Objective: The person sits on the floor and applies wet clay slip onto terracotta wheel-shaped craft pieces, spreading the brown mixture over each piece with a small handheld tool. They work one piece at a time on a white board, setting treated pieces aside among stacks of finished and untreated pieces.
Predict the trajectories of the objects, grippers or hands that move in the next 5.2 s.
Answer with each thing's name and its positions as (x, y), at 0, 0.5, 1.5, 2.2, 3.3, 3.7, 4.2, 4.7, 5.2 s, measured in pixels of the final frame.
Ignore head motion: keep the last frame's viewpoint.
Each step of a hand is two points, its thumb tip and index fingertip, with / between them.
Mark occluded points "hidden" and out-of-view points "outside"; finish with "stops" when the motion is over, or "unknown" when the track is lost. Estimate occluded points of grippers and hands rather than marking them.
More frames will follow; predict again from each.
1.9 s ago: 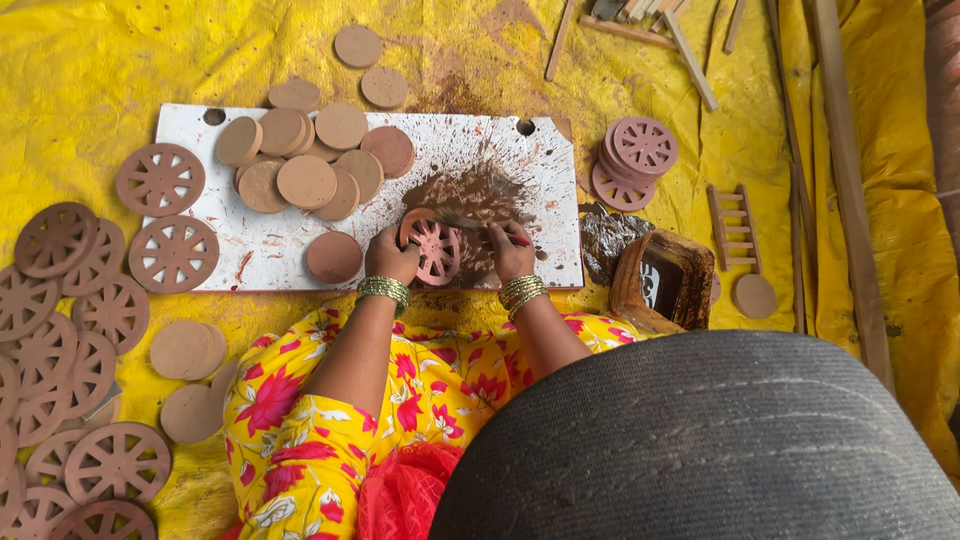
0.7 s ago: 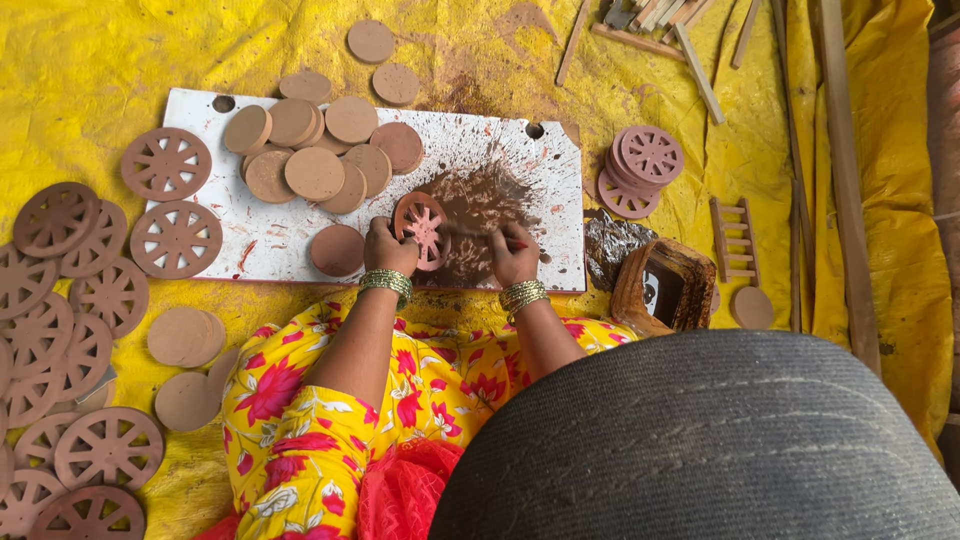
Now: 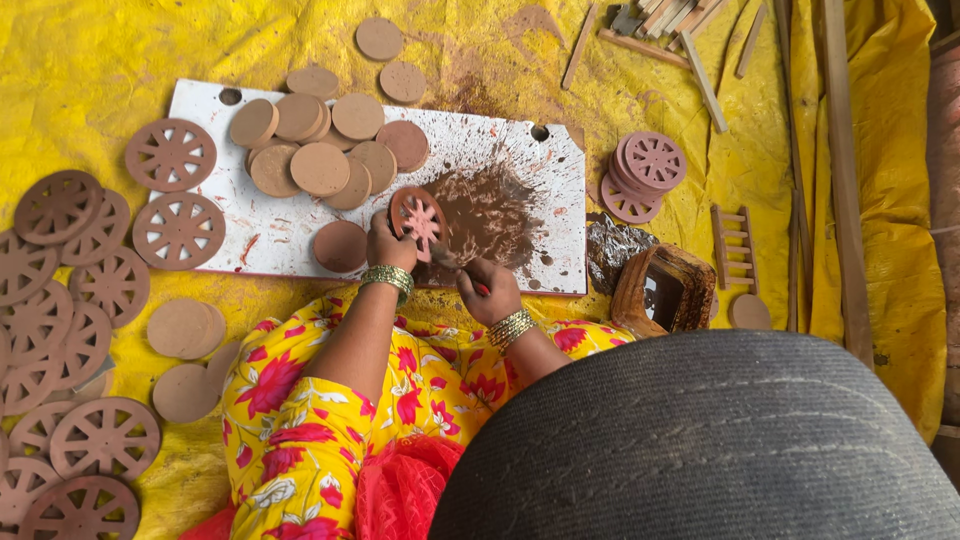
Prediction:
spoked terracotta wheel: (418, 224) (430, 212) (443, 208) (434, 204) (403, 206) (418, 217) (426, 230) stops
red-handled paintbrush: (458, 270) (468, 245) (486, 241) (474, 244) (511, 232) (515, 246) (459, 249) (458, 243) (478, 231)
left hand: (408, 232)/(395, 211) (415, 205)/(408, 199) (419, 194)/(415, 191) (410, 196)/(412, 199) (398, 200)/(377, 202) (413, 215)/(397, 212) (410, 217)/(405, 197) (406, 212)/(406, 196) (418, 221)/(416, 197)
right hand: (459, 274)/(462, 275) (480, 253)/(478, 256) (495, 246)/(490, 240) (483, 241)/(482, 244) (548, 234)/(536, 225) (520, 224)/(514, 233) (468, 251)/(468, 255) (471, 249)/(468, 252) (481, 233)/(477, 228)

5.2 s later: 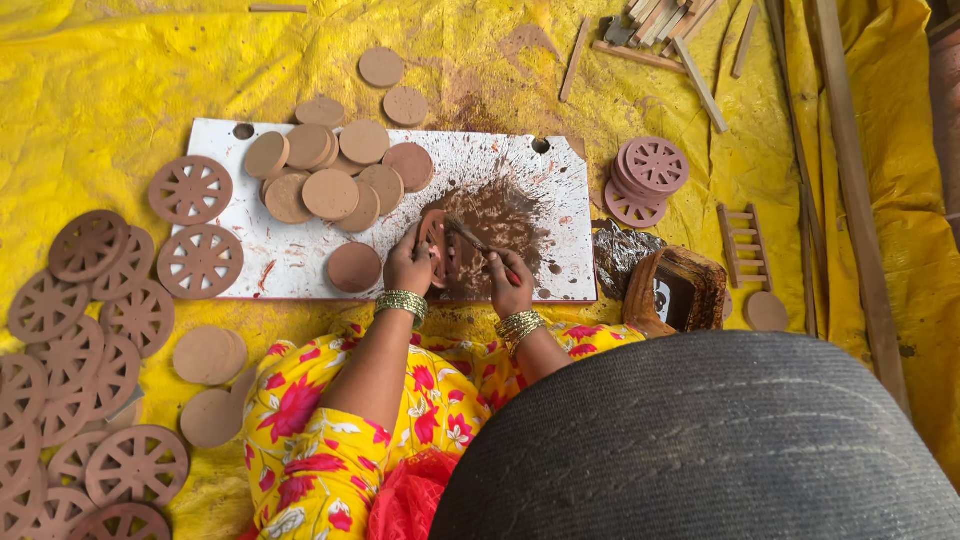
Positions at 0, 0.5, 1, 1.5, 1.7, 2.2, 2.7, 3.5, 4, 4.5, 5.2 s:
red-handled paintbrush: (483, 249) (488, 246) (485, 281) (480, 264) (478, 273) (479, 276) (489, 247) (490, 248) (497, 243) (469, 267) (472, 272)
left hand: (424, 242)/(421, 220) (443, 246)/(436, 231) (429, 241)/(424, 224) (421, 236)/(418, 224) (423, 239)/(420, 227) (425, 239)/(421, 227) (428, 253)/(425, 239) (427, 261)/(411, 238) (431, 258)/(421, 231) (414, 242)/(409, 225) (424, 244)/(425, 232)
right hand: (487, 250)/(483, 246) (500, 261)/(495, 254) (491, 283)/(490, 279) (482, 279)/(480, 270) (478, 283)/(475, 278) (483, 283)/(481, 278) (497, 251)/(491, 244) (502, 257)/(493, 253) (507, 252)/(500, 247) (482, 265)/(476, 270) (485, 270)/(475, 268)

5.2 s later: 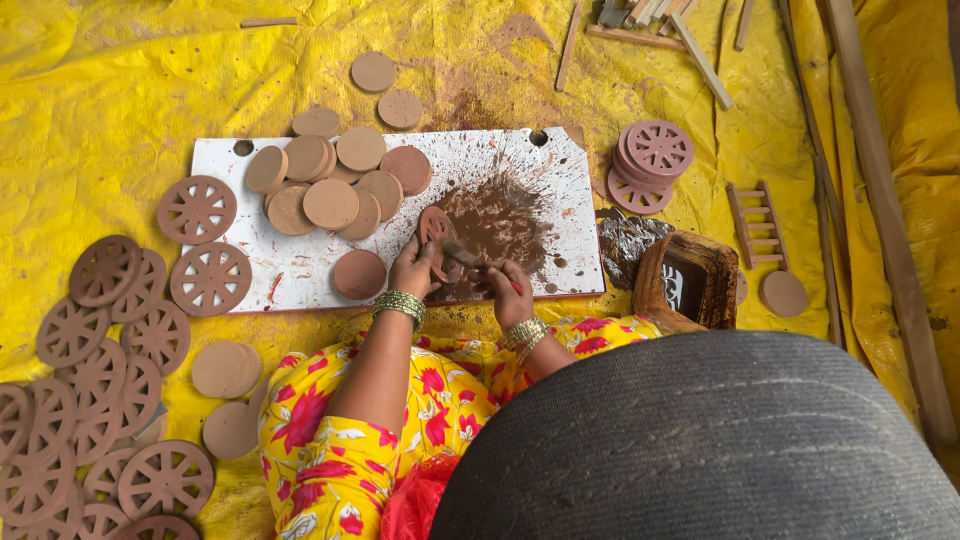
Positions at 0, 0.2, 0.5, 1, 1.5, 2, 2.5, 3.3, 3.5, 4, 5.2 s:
spoked terracotta wheel: (439, 245) (440, 243) (422, 236) (408, 237) (411, 238) (421, 242) (424, 242) (431, 254) (432, 256) (442, 258) (425, 243)
red-handled paintbrush: (482, 266) (485, 263) (466, 276) (471, 277) (467, 281) (475, 275) (478, 262) (499, 243) (485, 248) (525, 221) (575, 224)
left hand: (432, 240)/(433, 228) (431, 237)/(430, 224) (409, 226)/(403, 216) (392, 229)/(393, 220) (395, 224)/(398, 215) (402, 237)/(410, 234) (406, 235)/(412, 231) (413, 243)/(397, 217) (412, 240)/(384, 220) (429, 239)/(412, 223) (414, 226)/(404, 211)
right hand: (495, 263)/(484, 261) (500, 270)/(487, 267) (484, 280)/(472, 278) (487, 273)/(476, 273) (485, 281)/(474, 278) (490, 272)/(482, 276) (497, 259)/(486, 264) (503, 241)/(499, 233) (482, 261)/(487, 243) (553, 220)/(535, 215) (563, 226)/(569, 212)

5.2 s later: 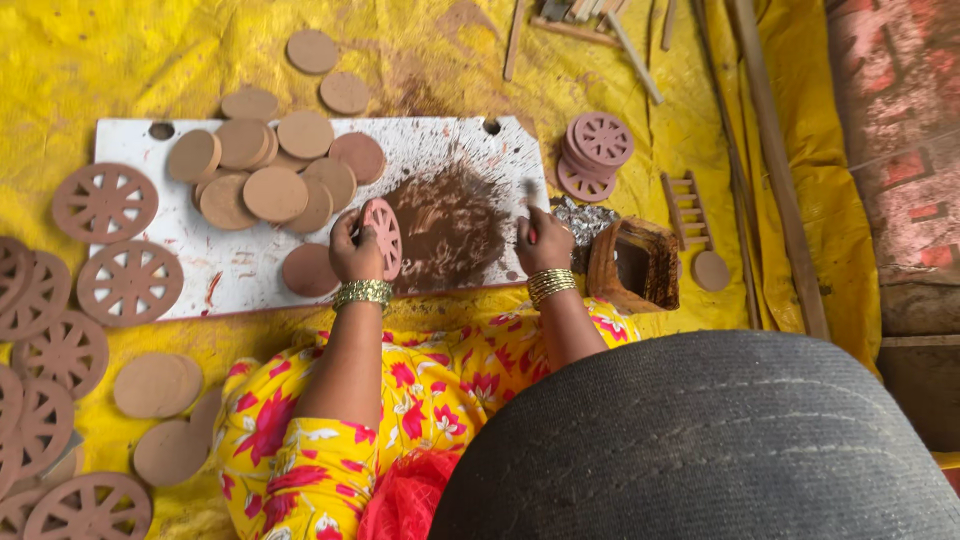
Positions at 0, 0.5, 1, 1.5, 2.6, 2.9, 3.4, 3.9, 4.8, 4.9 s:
red-handled paintbrush: (531, 214) (574, 202) (573, 212) (590, 210) (409, 261) (409, 266) (403, 259) (410, 248) (405, 276) (406, 255)
left hand: (369, 221)/(357, 205) (380, 226)/(369, 214) (379, 229)/(367, 215) (383, 228)/(371, 214) (341, 226)/(357, 222) (354, 227)/(362, 215) (344, 226)/(348, 214) (350, 224)/(355, 211) (323, 218)/(331, 210) (334, 220)/(342, 217)
right hand: (520, 217)/(525, 203) (575, 211)/(582, 203) (565, 212)/(569, 203) (593, 207)/(592, 207) (412, 287)/(406, 262) (411, 284)/(406, 264) (408, 290)/(399, 266) (413, 274)/(407, 253) (416, 301)/(402, 281) (416, 285)/(406, 262)

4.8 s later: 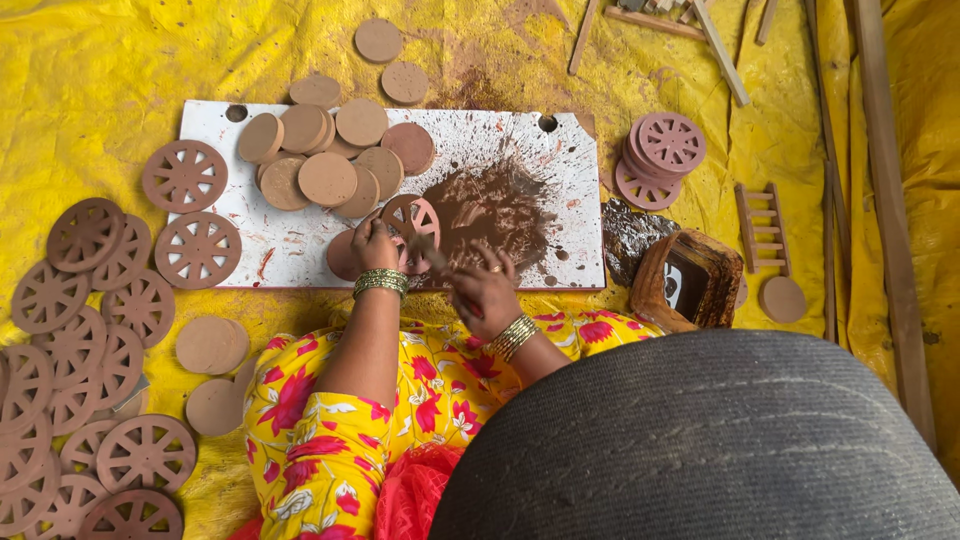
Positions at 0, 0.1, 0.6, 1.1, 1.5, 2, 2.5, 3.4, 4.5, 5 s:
red-handled paintbrush: (444, 272) (448, 251) (462, 248) (459, 242) (448, 263) (455, 251) (459, 237) (457, 237) (454, 248) (466, 246)
left hand: (374, 206)/(382, 198) (384, 208)/(392, 206) (395, 207)/(404, 218) (388, 212)/(396, 213) (376, 206)/(391, 209) (386, 208)/(396, 210) (380, 209)/(393, 217) (392, 198)/(395, 211) (405, 202)/(411, 205) (397, 203)/(405, 202)
right hand: (452, 298)/(441, 276) (454, 282)/(447, 258) (464, 276)/(458, 250) (458, 266)/(455, 244) (450, 286)/(440, 262) (455, 273)/(449, 249) (459, 262)/(457, 238) (457, 263)/(455, 244) (452, 269)/(451, 248) (466, 265)/(463, 250)

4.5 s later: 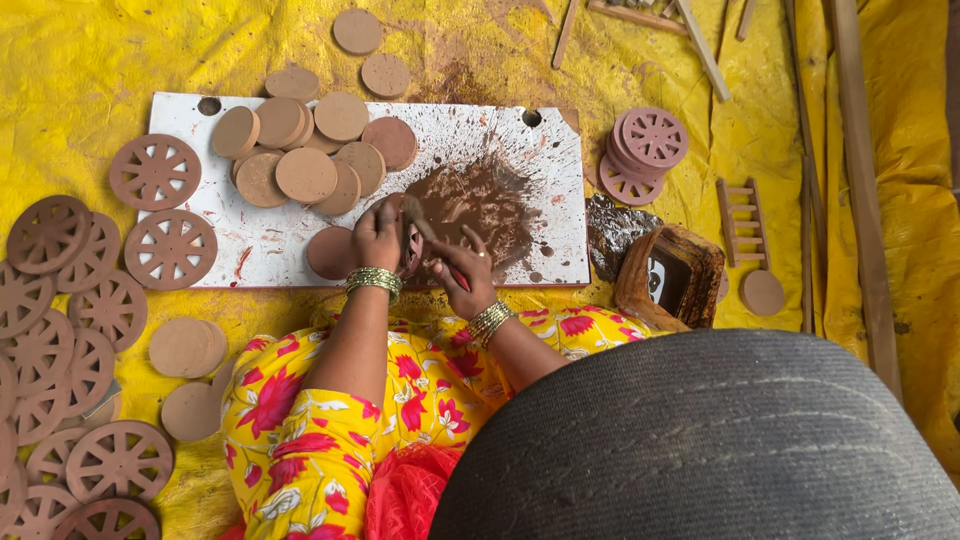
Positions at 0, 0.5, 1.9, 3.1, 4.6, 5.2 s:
red-handled paintbrush: (437, 245) (448, 242) (457, 233) (445, 260) (452, 253) (446, 263)
left hand: (386, 199)/(392, 201) (377, 199)/(386, 198) (375, 197)/(384, 208) (375, 195)/(378, 195) (378, 203)/(381, 209) (371, 198)/(372, 200)
right hand: (435, 266)/(433, 244) (448, 262)/(445, 247) (466, 239)/(457, 229) (454, 262)/(440, 252) (457, 246)/(446, 242) (460, 259)/(445, 253)

